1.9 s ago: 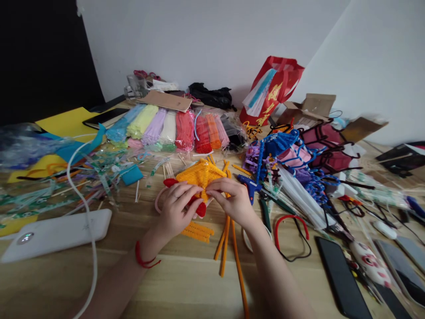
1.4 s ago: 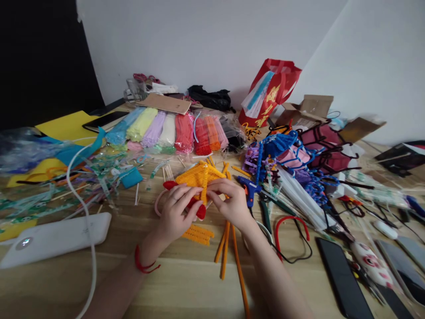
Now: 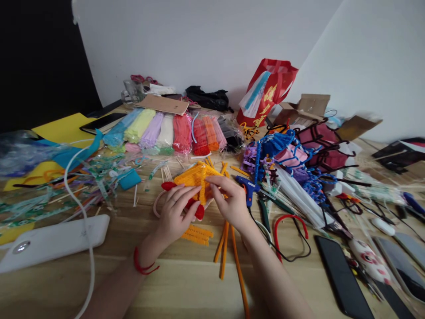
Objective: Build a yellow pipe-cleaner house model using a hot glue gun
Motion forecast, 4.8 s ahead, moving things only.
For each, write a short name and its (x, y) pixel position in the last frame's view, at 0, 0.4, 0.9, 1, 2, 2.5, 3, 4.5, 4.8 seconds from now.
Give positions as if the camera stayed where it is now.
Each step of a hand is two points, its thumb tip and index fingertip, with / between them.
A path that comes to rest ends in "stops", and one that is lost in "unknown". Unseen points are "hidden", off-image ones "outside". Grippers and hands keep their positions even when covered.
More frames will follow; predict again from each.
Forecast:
left hand: (197, 201)/(201, 191) (197, 206)/(201, 203) (194, 202)/(200, 201) (192, 203)/(198, 202) (169, 184)/(160, 175) (201, 201)/(204, 201) (200, 199)/(204, 200) stops
right hand: (213, 186)/(204, 181) (206, 198)/(204, 200) (203, 200)/(202, 202) (206, 197)/(206, 199) (213, 197)/(211, 197) (208, 199)/(206, 202) (208, 202)/(206, 205) (207, 199)/(205, 204) (207, 200)/(206, 196)

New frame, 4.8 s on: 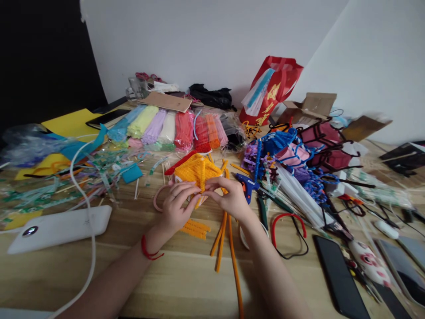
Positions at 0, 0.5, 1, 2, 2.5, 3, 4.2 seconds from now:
yellow pipe-cleaner house model: (197, 175) (197, 175) (198, 175) (198, 174) (197, 174) (197, 176) (193, 183)
left hand: (197, 194)/(200, 192) (199, 196)/(199, 193) (200, 196)/(201, 194) (201, 194)/(203, 196) (199, 198)/(201, 199) (182, 189)/(180, 181) (170, 178)/(178, 171)

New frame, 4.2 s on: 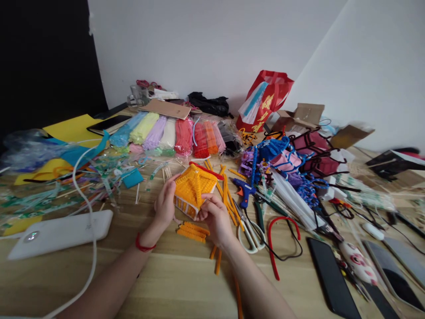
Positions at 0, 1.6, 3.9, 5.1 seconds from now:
right hand: (203, 205)/(202, 198) (199, 206)/(198, 200) (196, 187)/(192, 195) (196, 202)/(195, 205)

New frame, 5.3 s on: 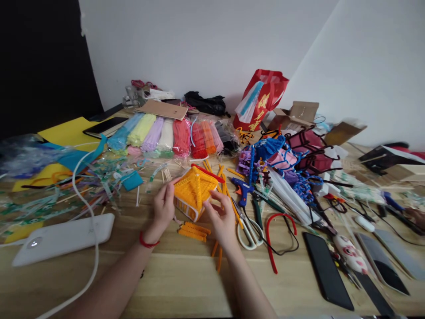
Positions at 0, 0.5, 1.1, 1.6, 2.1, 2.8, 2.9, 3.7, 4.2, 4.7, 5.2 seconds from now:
left hand: (171, 186)/(180, 181) (164, 186)/(168, 199) (195, 188)/(199, 183) (200, 187)/(198, 185) (198, 184)/(200, 185) stops
right hand: (206, 204)/(208, 195) (223, 200)/(223, 190) (203, 188)/(201, 180) (202, 183)/(204, 180) stops

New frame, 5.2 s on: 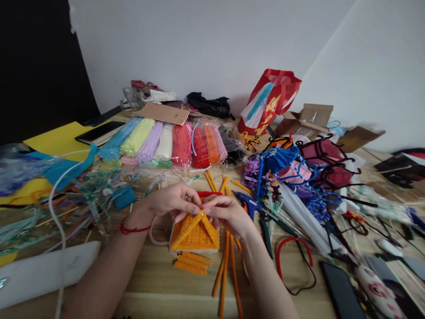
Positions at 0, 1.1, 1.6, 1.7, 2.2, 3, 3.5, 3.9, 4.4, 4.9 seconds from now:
long yellow pipe cleaner: (233, 264) (233, 264) (233, 264) (233, 264) (233, 264) (246, 277) (244, 283) stops
left hand: (201, 214)/(200, 213) (205, 212)/(206, 212) (207, 210)/(210, 207) (207, 209)/(212, 205) (208, 208)/(211, 201) (158, 154)/(163, 159) (170, 167)/(170, 168) (179, 170)/(178, 178) (175, 171)/(178, 178) (191, 188)/(197, 177)
right hand: (204, 212)/(203, 209) (258, 187)/(254, 185) (241, 195)/(241, 200) (240, 199)/(239, 202) (238, 218)/(237, 220) (238, 234)/(236, 237) (232, 229)/(233, 232) (236, 176)/(234, 178) (227, 166)/(232, 164) (221, 171)/(218, 169)

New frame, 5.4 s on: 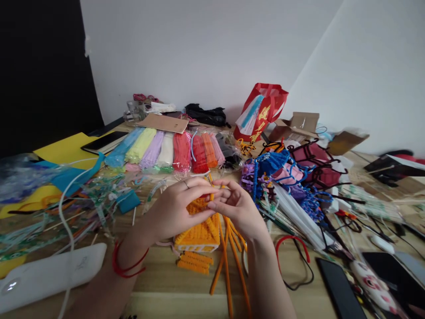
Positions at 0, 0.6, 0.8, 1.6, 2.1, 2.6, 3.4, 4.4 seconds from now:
left hand: (213, 207)/(221, 193) (207, 200)/(213, 192) (205, 198)/(209, 195) (203, 193)/(206, 192) (205, 193)/(208, 192) (204, 191)/(206, 191) (211, 200)/(214, 194) (206, 195)/(209, 201)
right hand: (210, 205)/(216, 185) (211, 199)/(215, 188) (211, 199)/(213, 192) (213, 194)/(209, 189) (212, 194)/(210, 191) (212, 194)/(210, 193) (212, 197)/(209, 201) (212, 194)/(211, 192)

